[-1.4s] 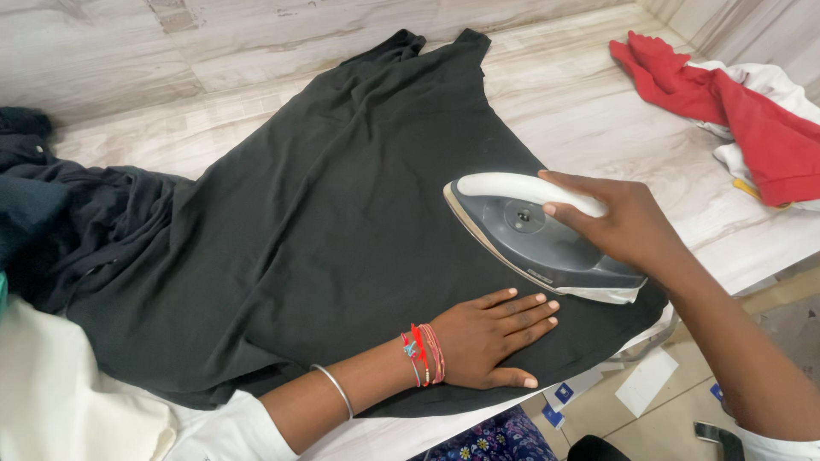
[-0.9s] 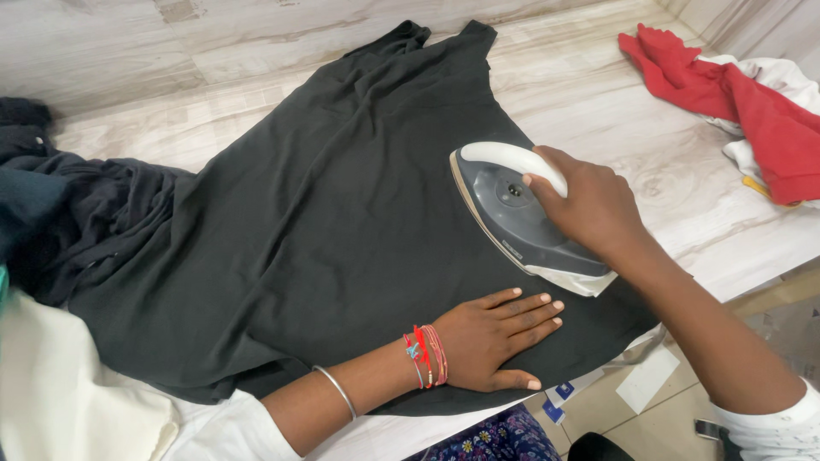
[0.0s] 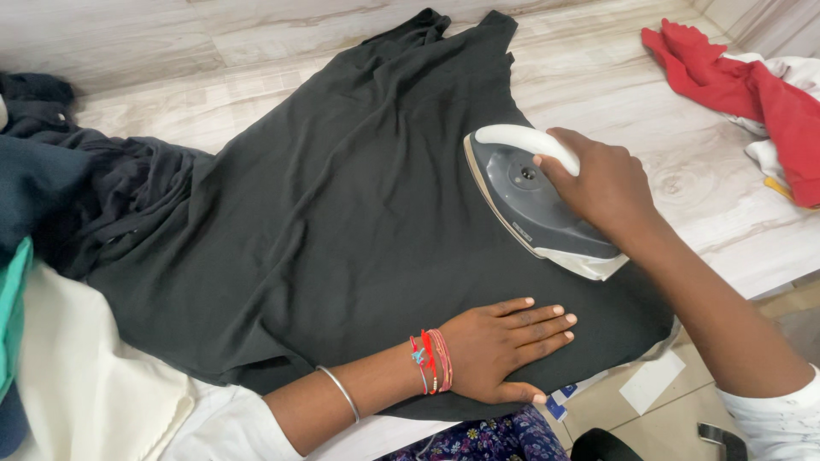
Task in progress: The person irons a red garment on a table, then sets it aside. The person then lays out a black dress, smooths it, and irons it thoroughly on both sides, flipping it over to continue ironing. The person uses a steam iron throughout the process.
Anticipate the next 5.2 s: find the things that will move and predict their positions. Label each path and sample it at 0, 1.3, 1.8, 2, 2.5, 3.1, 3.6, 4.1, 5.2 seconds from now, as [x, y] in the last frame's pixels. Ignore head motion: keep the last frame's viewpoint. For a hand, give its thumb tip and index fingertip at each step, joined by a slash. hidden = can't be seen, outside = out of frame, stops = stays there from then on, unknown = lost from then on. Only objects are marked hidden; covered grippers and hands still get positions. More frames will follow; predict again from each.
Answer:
black sleeveless dress: [382, 233] [386, 249] [377, 257] [377, 257] [377, 257] [377, 257] [377, 257] [406, 233] [333, 214]
grey and white steam iron: [543, 200] [559, 230] [533, 201] [523, 186] [507, 138] [556, 126] [647, 148] [627, 116] [627, 116]
left hand: [541, 400]/[566, 332] [542, 413]/[575, 356] [527, 434]/[564, 371] [522, 440]/[560, 376] [505, 427]/[547, 399] [482, 448]/[519, 434] [320, 267]/[321, 218] [273, 210]/[275, 194] [42, 193]/[13, 145]
right hand: [537, 164]/[550, 135] [556, 197]/[561, 162] [530, 169]/[540, 137] [522, 153]/[534, 124] [503, 101]/[520, 77] [558, 82]/[577, 72] [652, 107]/[675, 104] [431, 109]/[405, 62] unknown

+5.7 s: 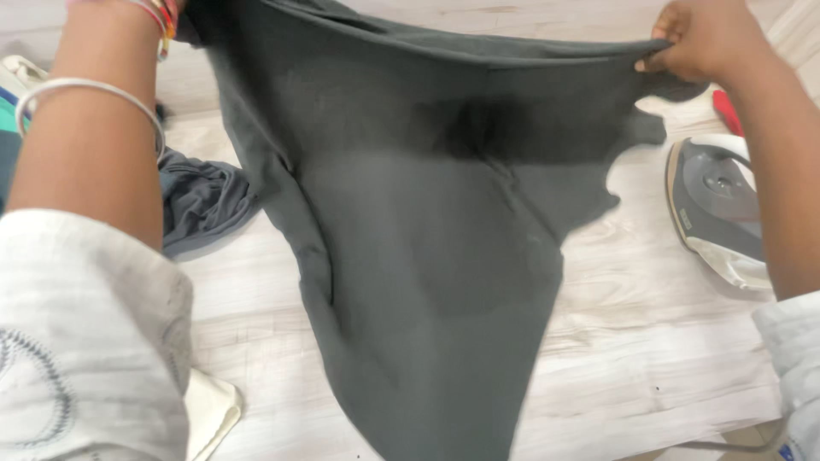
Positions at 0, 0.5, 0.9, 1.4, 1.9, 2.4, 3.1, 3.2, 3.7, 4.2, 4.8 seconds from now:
black sleeveless dress: [429, 199] [454, 226] [474, 231] [438, 268] [434, 267] [415, 264] [395, 228] [386, 181] [421, 87] [436, 190] [468, 240]
left hand: [212, 60]/[199, 37] [414, 356]/[417, 316] [491, 402]/[486, 382] [361, 381]/[349, 367] [279, 186]/[272, 179] [265, 172]/[253, 166] [227, 121]/[207, 109] [193, 69]/[172, 56] [224, 182]/[220, 153] [355, 384]/[355, 370] [386, 216]/[373, 182]
right hand: [647, 68]/[672, 52] [694, 69]/[692, 61] [718, 112]/[692, 87] [714, 140]/[711, 143] [728, 130]/[714, 123] [703, 142]/[678, 118] [655, 135]/[654, 118] [684, 93]/[685, 78] [732, 55]/[741, 44] [678, 28]/outside [633, 94]/[645, 77]

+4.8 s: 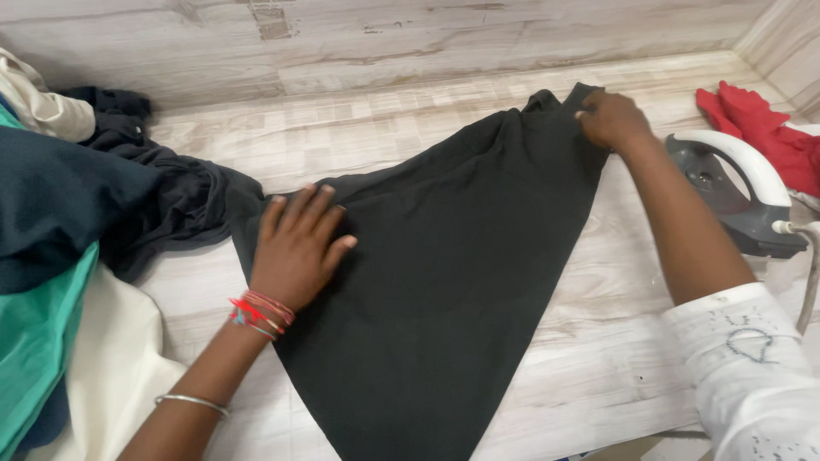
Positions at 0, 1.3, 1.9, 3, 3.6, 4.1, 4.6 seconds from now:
black sleeveless dress: [442, 262] [429, 267] [423, 323] stops
grey and white steam iron: [730, 192] [730, 192] [710, 214] [434, 339] [459, 295] [494, 256] [511, 275]
left hand: [356, 244]/[341, 212] [236, 258]/[230, 246] [321, 314]/[303, 259] [367, 266]/[337, 219] [363, 265]/[332, 216] [360, 268]/[332, 217] [354, 269]/[328, 217]
right hand: [580, 117]/[589, 101] [500, 95]/[504, 74] [716, 179]/[760, 150] [479, 243]/[485, 190] [499, 221]/[497, 172] [528, 196]/[523, 150] [546, 224]/[534, 173]

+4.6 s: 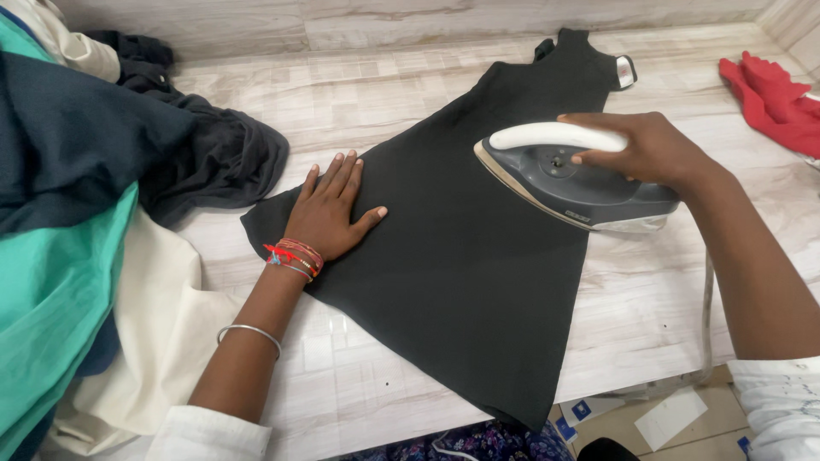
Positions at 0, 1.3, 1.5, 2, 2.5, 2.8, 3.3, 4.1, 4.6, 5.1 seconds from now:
black sleeveless dress: [468, 243] [468, 243] [468, 243] [468, 243] [465, 234] [466, 230] [465, 230] [461, 234] [443, 236] [448, 235]
grey and white steam iron: [574, 177] [469, 223] [467, 224] [462, 264] [438, 251] [411, 246] [356, 239] [371, 274] [428, 324] [499, 367]
left hand: [384, 211]/[357, 160] [359, 214]/[352, 172] [347, 207]/[350, 173] [344, 208]/[349, 174] [267, 214]/[259, 194] [260, 222]/[252, 201] [251, 207]/[250, 199] [242, 203]/[245, 196] [236, 204]/[239, 200] [231, 201]/[235, 197]
right hand: [576, 167]/[565, 118] [459, 206]/[441, 154] [454, 200]/[453, 150] [462, 258]/[428, 208] [427, 237]/[412, 186] [398, 230]/[389, 178] [336, 226]/[324, 175] [362, 268]/[338, 210] [423, 326]/[385, 262] [516, 393]/[467, 324]

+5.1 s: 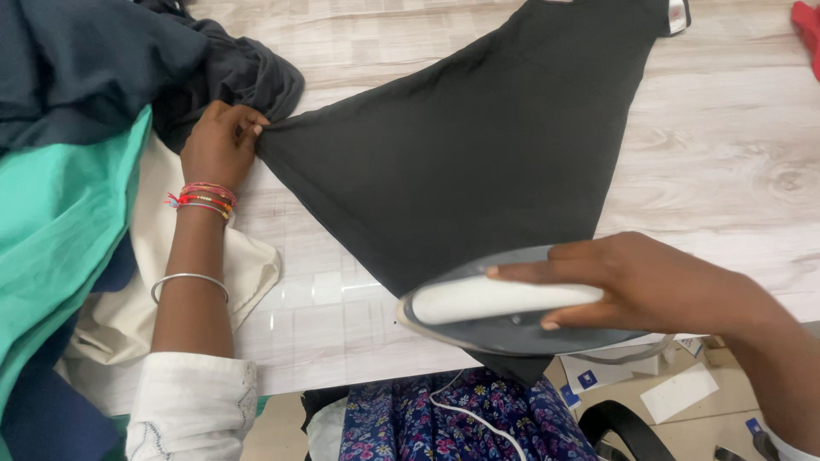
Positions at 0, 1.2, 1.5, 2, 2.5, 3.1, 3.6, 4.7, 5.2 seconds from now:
black sleeveless dress: [487, 166] [483, 159] [483, 159] [483, 159] [483, 159] [483, 159] [483, 159] [483, 159] [458, 207]
grey and white steam iron: [525, 305] [511, 211] [489, 181] [439, 151] [455, 124] [517, 83] [537, 59] [566, 133] [562, 154]
left hand: [259, 129]/[263, 125] [412, 229]/[349, 165] [409, 221]/[349, 165] [358, 169]/[307, 124] [358, 170]/[305, 124] [358, 169]/[306, 123] [360, 167]/[312, 121] [421, 159]/[384, 110] [399, 199]/[366, 146]
right hand: [542, 329]/[496, 262] [499, 199]/[486, 137] [483, 165]/[474, 106] [426, 130]/[421, 79] [441, 99]/[440, 48] [511, 49]/[521, 1] [530, 23]/outside [558, 103]/[571, 58] [552, 131]/[565, 85]

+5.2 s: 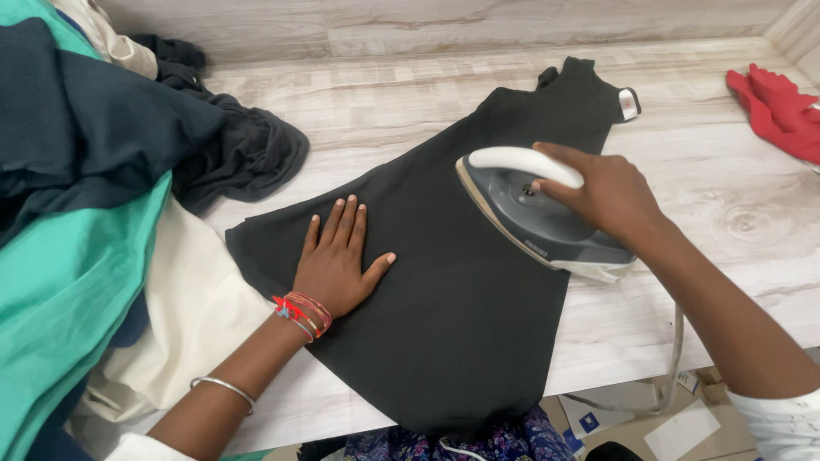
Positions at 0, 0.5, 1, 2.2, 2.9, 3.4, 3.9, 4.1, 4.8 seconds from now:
grey and white steam iron: [543, 211] [554, 173] [567, 146] [581, 105] [581, 105] [593, 84] [616, 71] [619, 77] [664, 92]
left hand: [392, 256]/[360, 206] [461, 200]/[430, 150] [455, 196]/[424, 152] stops
right hand: [532, 191]/[541, 150] [545, 144]/[559, 108] [564, 117]/[573, 85] [580, 79]/[597, 44] [580, 75]/[593, 44] [594, 55]/[615, 25] [622, 38]/[644, 22] [628, 44]/[650, 32] [683, 54]/[689, 41]

